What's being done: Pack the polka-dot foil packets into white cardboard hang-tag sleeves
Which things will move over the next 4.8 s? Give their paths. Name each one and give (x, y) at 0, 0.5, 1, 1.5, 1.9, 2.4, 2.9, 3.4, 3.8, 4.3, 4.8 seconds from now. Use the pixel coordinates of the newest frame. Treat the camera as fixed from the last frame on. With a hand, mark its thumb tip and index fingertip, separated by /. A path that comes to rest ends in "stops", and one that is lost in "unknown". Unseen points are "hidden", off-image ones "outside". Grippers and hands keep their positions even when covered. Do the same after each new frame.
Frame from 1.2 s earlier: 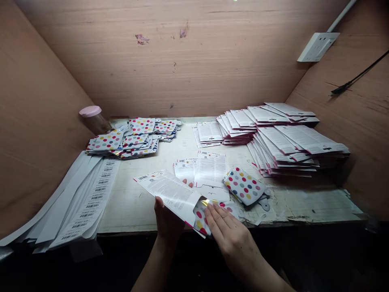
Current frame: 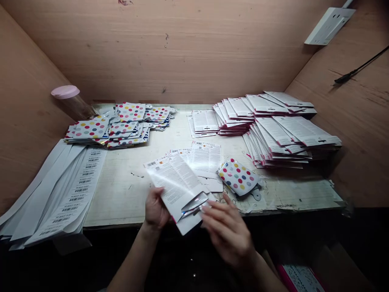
white cardboard hang-tag sleeve: (179, 191) (186, 203) (181, 197) (191, 191) (190, 189) (189, 190) (189, 189) (191, 186) (192, 185) (196, 128) (204, 119)
white cardboard hang-tag sleeve: (182, 154) (182, 154) (182, 154) (182, 154) (182, 154) (182, 154) (182, 154) (182, 154) (182, 154) (168, 173) (159, 167)
polka-dot foil packet: (196, 207) (195, 224) hidden hidden hidden hidden hidden hidden hidden hidden hidden
left hand: (167, 186)/(174, 176) (163, 190)/(196, 184) (159, 195)/(196, 182) (188, 200)/(175, 182) (191, 233)/(192, 208) (191, 231)/(192, 208) (193, 229)/(191, 206) (186, 220)/(189, 215) (183, 207)/(175, 207) (170, 186)/(159, 174) (151, 173)/(152, 173)
right hand: (210, 219)/(199, 209) (203, 211)/(208, 199) (179, 248)/(181, 211) (212, 204)/(206, 202) (207, 200)/(204, 203) (204, 201)/(203, 204) (204, 203)/(204, 207) (205, 216)/(200, 214) (202, 210)/(197, 202) (208, 144)/(200, 137) (190, 165)/(188, 168)

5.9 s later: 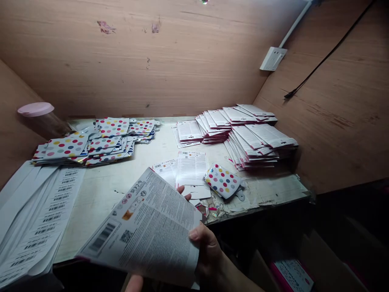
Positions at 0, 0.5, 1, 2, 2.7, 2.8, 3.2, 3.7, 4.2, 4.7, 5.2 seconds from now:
white cardboard hang-tag sleeve: (149, 230) (157, 215) (158, 213) (173, 215) (174, 202) (174, 203) (170, 199) (171, 197) (173, 196) (179, 128) (187, 130)
left hand: (139, 265)/(169, 194) (122, 223)/(165, 190) (123, 214)/(157, 185) (154, 206)/(180, 194) (179, 247)/(177, 221) (178, 246)/(177, 221) (178, 240)/(176, 218) (170, 238)/(178, 228) (167, 218)/(158, 219) (170, 140)/(171, 144) (188, 172)/(180, 164)
right hand: (191, 232)/(173, 225) (215, 193)/(216, 175) (229, 194)/(219, 183) (184, 248)/(169, 224) (190, 208)/(188, 210) (189, 208)/(188, 211) (187, 210)/(187, 211) (188, 237)/(185, 228) (182, 217)/(179, 211) (217, 201)/(214, 190) (218, 200)/(216, 193)

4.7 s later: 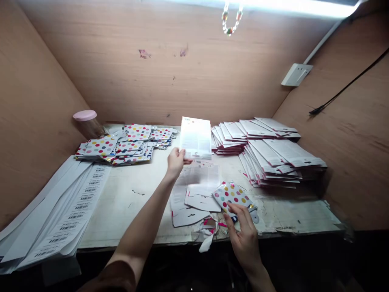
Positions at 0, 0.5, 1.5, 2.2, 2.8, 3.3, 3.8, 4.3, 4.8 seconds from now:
white cardboard hang-tag sleeve: (204, 183) (205, 186) (160, 222) (169, 214) (173, 208) (177, 205) (185, 214) (187, 208) (185, 206)
polka-dot foil packet: (233, 197) (233, 197) (233, 197) (233, 197) (230, 200) (210, 222) hidden hidden hidden
left hand: (186, 148)/(187, 152) (200, 181)/(193, 172) unknown
right hand: (229, 215)/(226, 203) (229, 215)/(228, 208) (199, 216)/(196, 219) (213, 234)/(198, 225) (235, 218)/(227, 199) (200, 245)/(189, 222) unknown

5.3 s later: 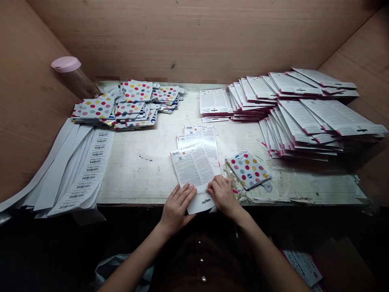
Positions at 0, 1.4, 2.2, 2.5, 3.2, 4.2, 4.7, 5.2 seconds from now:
white cardboard hang-tag sleeve: (194, 174) (194, 170) (191, 111) (216, 101) stops
white cardboard hang-tag sleeve: (202, 140) (202, 140) (202, 140) (202, 140) (196, 144) (188, 195) (197, 194) (207, 195)
left hand: (198, 211)/(197, 190) (186, 193)/(184, 192) (182, 125)/(176, 131) (215, 121)/(200, 115) (182, 154)/(180, 152) unknown
right hand: (209, 187)/(209, 191) (202, 189)/(201, 188) (243, 187)/(250, 173) (239, 183)/(243, 173) (222, 183)/(212, 175) (221, 192)/(208, 184) (209, 233)/(195, 220) (197, 232)/(187, 208)

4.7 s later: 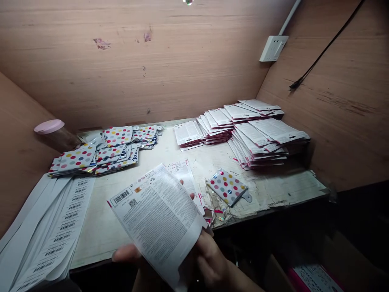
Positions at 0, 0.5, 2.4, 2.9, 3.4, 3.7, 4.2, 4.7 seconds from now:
white cardboard hang-tag sleeve: (159, 223) (169, 222) (187, 217) (197, 219) (184, 203) (183, 203) (184, 204) (183, 197)
right hand: (187, 263)/(175, 253) (181, 267)/(169, 243) unknown

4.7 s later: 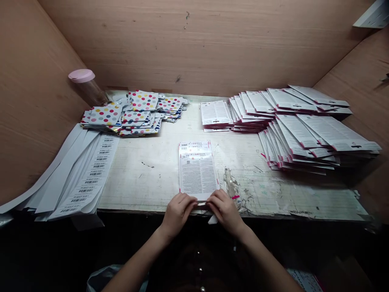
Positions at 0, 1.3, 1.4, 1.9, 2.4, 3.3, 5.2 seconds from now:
white cardboard hang-tag sleeve: (199, 177) (213, 113) (211, 114) (208, 101) (195, 116) stops
white cardboard hang-tag sleeve: (196, 148) (196, 148) (196, 148) (196, 148) (192, 177) (155, 198) hidden
stack of polka-dot foil packets: (102, 116) (102, 116) (102, 116) (102, 116) (102, 116) (102, 116) (115, 82)
left hand: (195, 202)/(198, 200) (193, 175)/(179, 165) (191, 173)/(180, 166) (188, 171)/(178, 163) (180, 171)/(185, 167) (136, 202)/(167, 180) unknown
right hand: (209, 199)/(205, 201) (206, 139)/(204, 134) (207, 139)/(206, 134) (234, 104)/(231, 108) (210, 214)/(207, 199) (174, 215)/(163, 212) (119, 80)/(125, 76)

